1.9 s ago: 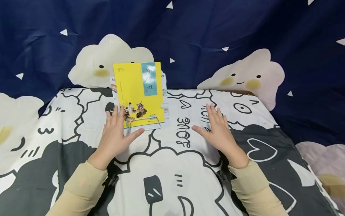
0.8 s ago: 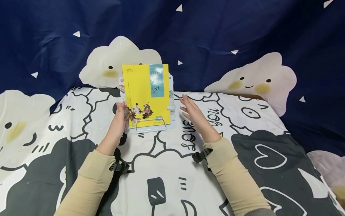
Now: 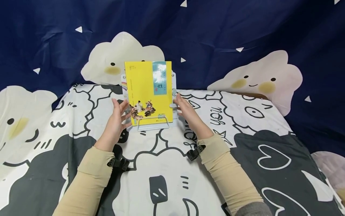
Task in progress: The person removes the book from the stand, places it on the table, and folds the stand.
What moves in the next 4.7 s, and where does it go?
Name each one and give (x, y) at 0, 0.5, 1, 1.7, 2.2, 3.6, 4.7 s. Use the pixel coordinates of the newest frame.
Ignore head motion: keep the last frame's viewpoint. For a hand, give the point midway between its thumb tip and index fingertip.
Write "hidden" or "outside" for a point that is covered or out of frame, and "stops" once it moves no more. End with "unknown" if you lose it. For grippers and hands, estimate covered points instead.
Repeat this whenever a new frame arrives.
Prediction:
yellow book: (150, 94) (149, 94) (149, 94) (149, 93) (149, 94) (145, 94) (143, 95)
left hand: (126, 99) (126, 99) (124, 99) (129, 101) (133, 106) (132, 108) (128, 108)
right hand: (181, 95) (179, 95) (179, 95) (178, 96) (177, 97) (175, 99) (174, 101)

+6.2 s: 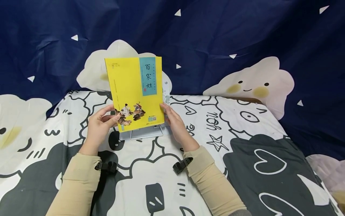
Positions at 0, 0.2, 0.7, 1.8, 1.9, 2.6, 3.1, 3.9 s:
yellow book: (137, 93) (138, 93) (143, 94) (157, 97) (161, 100) (187, 112) (203, 116) (219, 125)
left hand: (122, 110) (123, 110) (127, 110) (139, 111) (143, 113) (170, 123) (187, 126) (203, 130)
right hand: (167, 105) (168, 105) (171, 103) (184, 105) (189, 106) (215, 116) (231, 120) (245, 127)

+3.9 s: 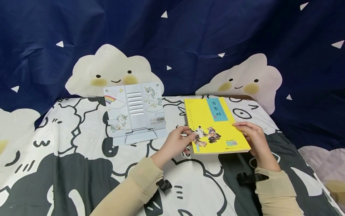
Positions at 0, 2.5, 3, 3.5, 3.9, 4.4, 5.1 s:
yellow book: (212, 124) (218, 132) stops
left hand: (197, 130) (207, 143) (206, 143) (209, 144) (208, 144) (207, 144) (204, 142)
right hand: (238, 124) (242, 131) (242, 131) (242, 132) (241, 133) (239, 134) (241, 136)

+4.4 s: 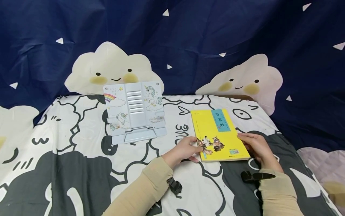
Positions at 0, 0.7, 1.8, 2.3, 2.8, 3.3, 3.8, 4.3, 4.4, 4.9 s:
left hand: (206, 144) (203, 142) (174, 116) (144, 108) (107, 103) (105, 109) (109, 113) stops
right hand: (239, 134) (241, 137) (232, 108) (214, 96) (195, 96) (180, 105) (175, 114) (174, 116) stops

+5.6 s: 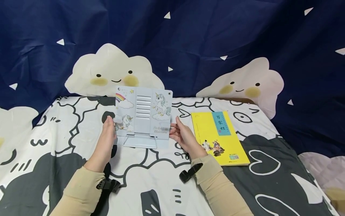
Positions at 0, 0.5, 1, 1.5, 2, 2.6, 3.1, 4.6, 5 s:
pale blue unicorn book stand: (143, 118) (143, 118) (144, 118) (146, 119) (146, 121) (147, 121) (148, 121) (151, 123) (152, 124)
left hand: (113, 116) (123, 121) (123, 122) (123, 122) (126, 123) (135, 128) (132, 128) (137, 129) (134, 127)
right hand: (177, 121) (178, 120) (178, 119) (179, 122) (170, 124) (170, 123) (169, 125) (164, 132) (164, 137)

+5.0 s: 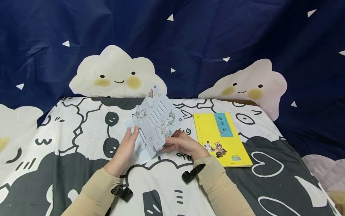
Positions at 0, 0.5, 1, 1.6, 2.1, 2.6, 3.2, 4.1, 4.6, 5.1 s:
pale blue unicorn book stand: (154, 124) (155, 124) (156, 124) (158, 125) (158, 125) (159, 125) (157, 125) (157, 125) (149, 124) (145, 125)
left hand: (137, 127) (143, 131) (143, 129) (141, 126) (143, 129) (142, 127) (139, 124) (145, 124) (145, 124) (141, 122)
right hand: (166, 137) (165, 139) (165, 143) (163, 143) (163, 146) (163, 148) (158, 149) (159, 139) (152, 140) (148, 144)

